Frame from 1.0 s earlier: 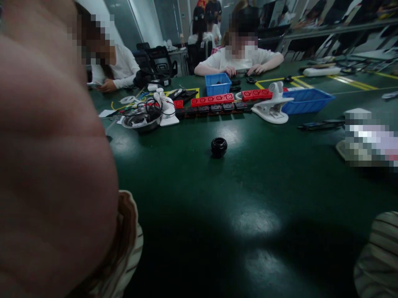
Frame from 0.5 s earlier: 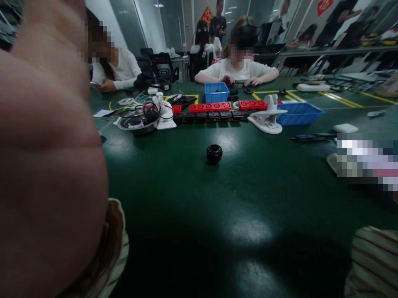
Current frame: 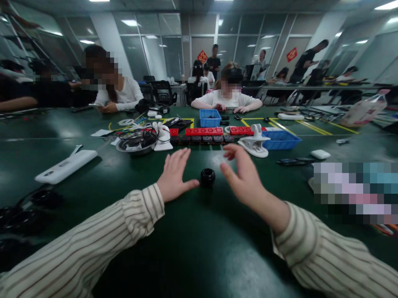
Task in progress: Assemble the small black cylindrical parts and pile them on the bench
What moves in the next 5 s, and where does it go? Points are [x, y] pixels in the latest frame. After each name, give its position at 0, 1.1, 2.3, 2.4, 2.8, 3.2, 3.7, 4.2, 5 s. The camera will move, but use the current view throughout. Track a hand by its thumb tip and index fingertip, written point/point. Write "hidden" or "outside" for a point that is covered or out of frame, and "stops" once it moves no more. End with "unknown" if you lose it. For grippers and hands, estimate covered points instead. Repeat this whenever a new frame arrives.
black threaded cylindrical body: [208, 180] [196, 189] [192, 193] [192, 196] [194, 195] [188, 193] [192, 193] [190, 192] [188, 193]
black ring nut: [208, 174] [198, 184] [201, 189] [198, 192] [201, 189] [200, 189] [199, 189] [198, 189] [196, 191]
left hand: [200, 186]/[193, 150] [203, 195]/[204, 182] [202, 199]/[209, 187] [200, 201]/[208, 190] [205, 209]/[209, 183] [201, 202]/[210, 188] [205, 204]/[209, 186] [203, 202]/[209, 184] [201, 200]/[208, 184]
right hand: [211, 168]/[217, 154] [195, 191]/[198, 175] [202, 190]/[200, 186] [205, 191]/[198, 191] [194, 196]/[201, 179] [201, 198]/[196, 196] [192, 198]/[204, 184] [199, 198]/[197, 184] [199, 201]/[196, 188]

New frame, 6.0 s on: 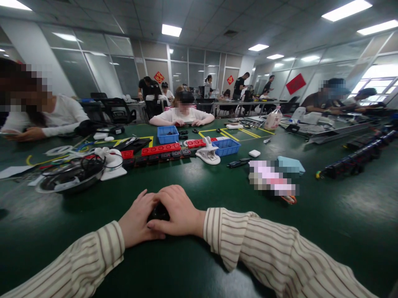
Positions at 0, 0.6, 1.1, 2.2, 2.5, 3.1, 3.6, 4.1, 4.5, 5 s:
left hand: [163, 231]/[166, 203] [160, 226]/[169, 204] [161, 224]/[166, 209] [159, 225]/[167, 209] [161, 229]/[168, 202] [158, 225]/[165, 214] [163, 235]/[168, 203] [156, 226]/[166, 216] [164, 236]/[167, 202] [160, 225]/[165, 213]
right hand: [147, 226]/[153, 204] [152, 233]/[147, 223] [150, 223]/[155, 210] [153, 221]/[152, 213] [149, 233]/[143, 218] [153, 226]/[152, 218] [146, 230]/[151, 207] [153, 226]/[153, 219] [146, 230]/[154, 207] [154, 226]/[152, 222]

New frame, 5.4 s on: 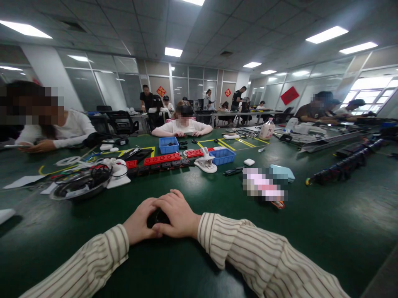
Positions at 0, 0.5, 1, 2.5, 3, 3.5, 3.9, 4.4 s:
black threaded cylindrical body: [155, 221] [156, 224] [162, 216] [184, 199] [184, 199] [228, 220] [281, 245] [284, 204]
black ring nut: [160, 215] [161, 219] [175, 198] hidden hidden [264, 215] stops
left hand: [162, 232]/[165, 208] [161, 230]/[164, 218] [164, 225]/[163, 214] [151, 206]/[157, 193] [155, 207]/[158, 193] [160, 214]/[160, 200] stops
right hand: [150, 231]/[153, 207] [151, 235]/[159, 215] [170, 206]/[172, 194] [265, 225]/[259, 209] [217, 208]/[217, 196] [193, 235]/[181, 228] [280, 249]/[268, 231] [282, 202]/[291, 195]

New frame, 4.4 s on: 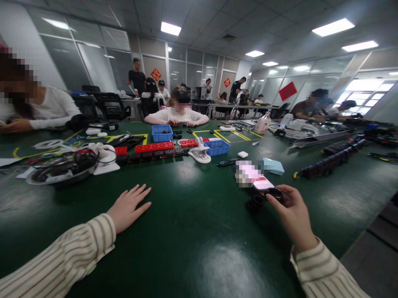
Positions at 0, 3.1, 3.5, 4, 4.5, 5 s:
black threaded cylindrical body: [274, 195] [259, 200] stops
black cylindrical part with ring: hidden hidden [174, 193] [166, 188] [164, 196] [165, 195]
right hand: [272, 193]/[281, 186] [208, 263]/[200, 265] [190, 215]/[186, 205] [155, 192]/[162, 187] [166, 189]/[164, 170] [197, 156]/[208, 146]

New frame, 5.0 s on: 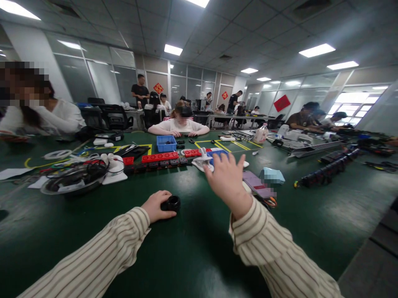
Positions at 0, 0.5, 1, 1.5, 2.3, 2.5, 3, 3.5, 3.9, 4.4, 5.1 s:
black cylindrical part with ring: [172, 204] [169, 204] [172, 201] [167, 209] [170, 205] [165, 210] [171, 203] [165, 210] [170, 205] [164, 212] [166, 208]
left hand: [175, 213]/[174, 201] [170, 212]/[174, 202] [173, 213]/[173, 202] [169, 214]/[173, 202] [170, 214]/[174, 202] [168, 217]/[173, 206] [173, 213]/[171, 203] [167, 217]/[170, 207] [174, 222]/[171, 203] [167, 219]/[173, 205] [167, 216]/[169, 206]
right hand: [205, 166]/[214, 157] [163, 205]/[170, 198] [166, 201]/[172, 189] [170, 213]/[166, 213] [169, 207]/[167, 202] [169, 214]/[162, 213] [163, 208]/[170, 198] [169, 214]/[158, 211] [162, 208]/[169, 194] [167, 217]/[160, 217] [166, 210]/[164, 208]

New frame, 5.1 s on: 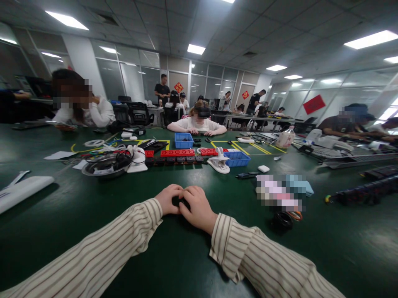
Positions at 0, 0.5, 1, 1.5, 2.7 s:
black cylindrical part with ring: [180, 202] [184, 200] [175, 205] [180, 201] [173, 206]
right hand: [181, 204]/[179, 201] [177, 204]/[182, 194] [183, 209]/[170, 204] [177, 203]/[181, 194] [180, 211]/[170, 205]

